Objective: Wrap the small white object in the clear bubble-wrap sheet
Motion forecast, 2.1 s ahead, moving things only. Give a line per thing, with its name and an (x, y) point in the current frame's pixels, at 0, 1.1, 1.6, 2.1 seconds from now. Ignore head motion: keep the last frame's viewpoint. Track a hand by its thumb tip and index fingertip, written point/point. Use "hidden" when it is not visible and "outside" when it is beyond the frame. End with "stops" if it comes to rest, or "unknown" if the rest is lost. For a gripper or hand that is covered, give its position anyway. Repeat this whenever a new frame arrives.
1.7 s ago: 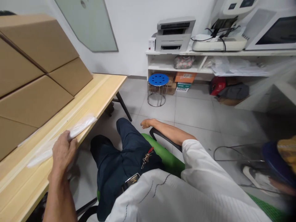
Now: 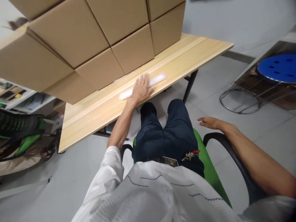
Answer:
clear bubble-wrap sheet: (142, 86) (136, 86) (134, 87) (136, 89)
left hand: (155, 86)/(150, 75) (140, 82)/(141, 85) (132, 74)/(131, 78) (137, 85)/(138, 87)

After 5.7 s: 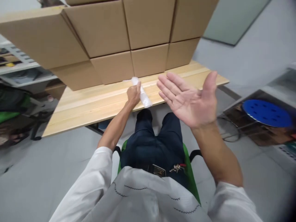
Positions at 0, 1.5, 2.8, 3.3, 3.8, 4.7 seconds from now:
left hand: (139, 81)/(139, 93) (145, 79)/(149, 94) unknown
right hand: (182, 80)/(153, 76) (175, 98)/(172, 77) (163, 99)/(156, 86) (163, 102)/(157, 86) (166, 103)/(158, 87) (166, 116)/(159, 99)

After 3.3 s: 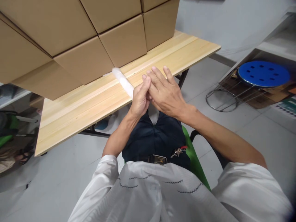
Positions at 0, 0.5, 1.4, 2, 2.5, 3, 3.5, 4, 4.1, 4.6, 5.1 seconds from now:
left hand: (145, 73)/(152, 90) (153, 81)/(153, 94) (167, 100)/(160, 107) (160, 119)/(151, 123) (166, 131)/(147, 128) (162, 126)/(146, 127) (164, 126)/(148, 128) (164, 127)/(147, 132) (162, 128)/(147, 133) (163, 130)/(147, 133) (164, 128)/(149, 133)
right hand: (146, 92)/(135, 74) (151, 92)/(137, 75) (155, 106)/(142, 89) (162, 120)/(154, 116) unknown

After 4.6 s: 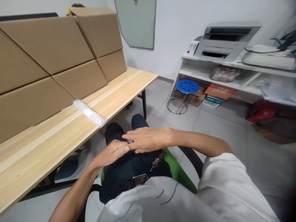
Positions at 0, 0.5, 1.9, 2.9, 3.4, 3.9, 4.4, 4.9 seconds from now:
left hand: (131, 149)/(120, 157) (131, 147)/(122, 157) (128, 131)/(119, 145) (134, 133)/(129, 145) (125, 123)/(117, 139) (127, 127)/(121, 142) (130, 129)/(124, 144) (128, 126)/(126, 136)
right hand: (137, 153)/(126, 150) (138, 157)/(131, 153) (132, 146)/(122, 143) (133, 145)/(134, 144) (123, 138)/(124, 140) (129, 149)/(134, 149) (130, 150)/(133, 150) unknown

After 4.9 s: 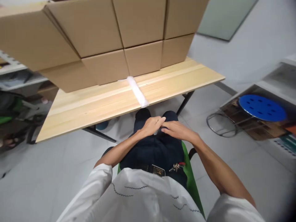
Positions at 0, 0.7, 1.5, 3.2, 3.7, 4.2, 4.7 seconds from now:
clear bubble-wrap sheet: (137, 91) (136, 92) (139, 90) (123, 78) (116, 86) (119, 86) (120, 84)
left hand: (166, 117)/(159, 125) (140, 132)/(140, 134) (129, 139)/(129, 141) (134, 85)/(132, 88) (114, 77)/(125, 85) (116, 78)/(127, 88) (126, 79)/(132, 87)

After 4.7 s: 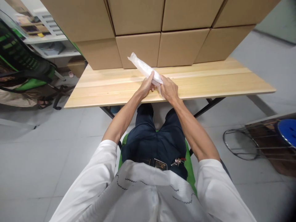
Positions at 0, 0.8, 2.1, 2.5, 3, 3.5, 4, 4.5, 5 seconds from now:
clear bubble-wrap sheet: (146, 70) (159, 79) (159, 85) (164, 85) (163, 83) (168, 80) stops
small white oval object: hidden (161, 78) hidden (174, 82) (180, 81) (186, 80) (186, 80) (186, 80) (184, 80)
left hand: (155, 66)/(158, 77) (154, 72)/(153, 76) (152, 81)/(152, 80) (150, 81)/(150, 79) (150, 79)/(148, 79) (148, 78)/(146, 78) (149, 77)/(146, 79) (150, 74)/(145, 79) (148, 74)/(144, 75)
right hand: (161, 84)/(158, 76) (166, 86)/(165, 87) (165, 86)/(161, 83) (180, 81)/(177, 78) (173, 83)/(170, 81) (186, 84)/(187, 79) (192, 82)/(189, 83) (194, 76)/(190, 71) (184, 83)/(181, 78)

